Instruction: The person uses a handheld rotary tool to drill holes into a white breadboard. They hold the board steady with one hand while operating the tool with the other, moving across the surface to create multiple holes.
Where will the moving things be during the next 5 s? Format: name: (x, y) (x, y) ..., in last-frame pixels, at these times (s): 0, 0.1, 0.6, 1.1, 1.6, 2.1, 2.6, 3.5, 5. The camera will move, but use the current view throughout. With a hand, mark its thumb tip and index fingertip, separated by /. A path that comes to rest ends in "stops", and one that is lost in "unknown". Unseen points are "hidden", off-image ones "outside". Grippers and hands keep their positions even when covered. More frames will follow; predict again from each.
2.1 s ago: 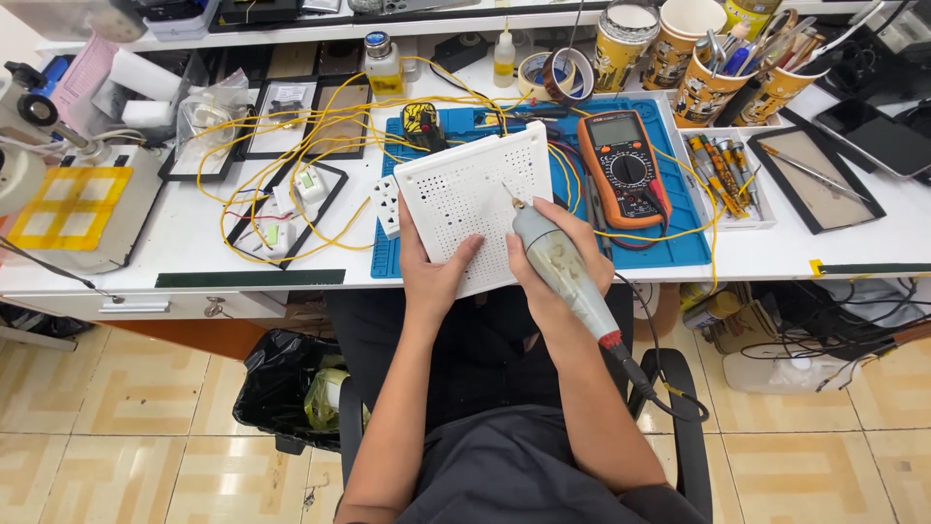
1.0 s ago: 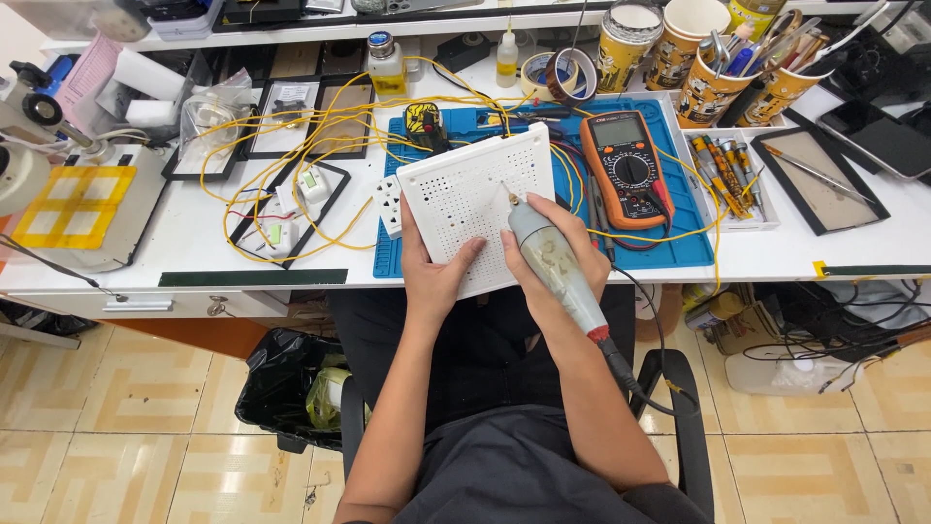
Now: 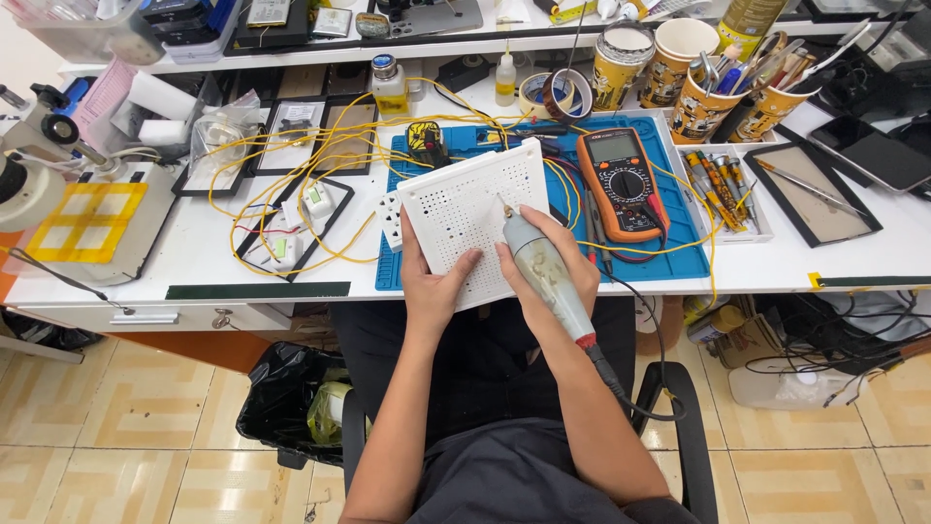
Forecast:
gray corded rotary tool: (545, 275) (545, 275) (546, 274) (548, 273) (547, 274) (569, 277) (563, 276) (552, 276) (552, 277)
right hand: (500, 243)/(522, 212) (500, 243)/(523, 210) (500, 243)/(522, 211) (501, 240)/(526, 209) (501, 242)/(527, 211) (517, 236)/(543, 212) (515, 238)/(541, 213) (506, 239)/(532, 210) (506, 242)/(534, 212)

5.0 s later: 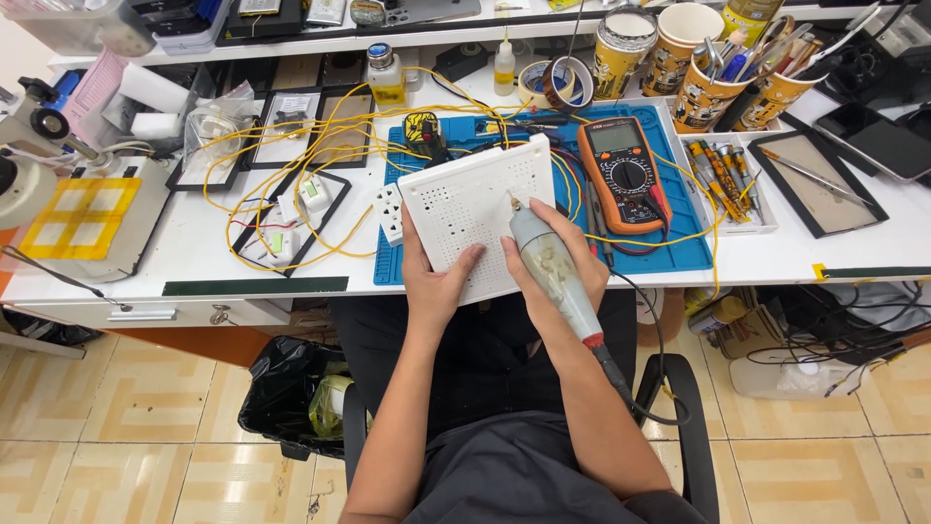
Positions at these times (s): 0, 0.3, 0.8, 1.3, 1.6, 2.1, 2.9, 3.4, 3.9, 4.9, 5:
gray corded rotary tool: (553, 271) (553, 273) (562, 272) (562, 272) (560, 272) (558, 272) (558, 271) (556, 270) (556, 271) (573, 274) (569, 274)
right hand: (505, 235)/(534, 204) (511, 235)/(536, 206) (518, 229)/(541, 205) (515, 233)/(543, 206) (516, 231)/(542, 205) (513, 232)/(539, 203) (512, 235)/(540, 204) (511, 234)/(539, 204) (514, 233)/(542, 203) (528, 232)/(553, 209) (523, 232)/(550, 210)

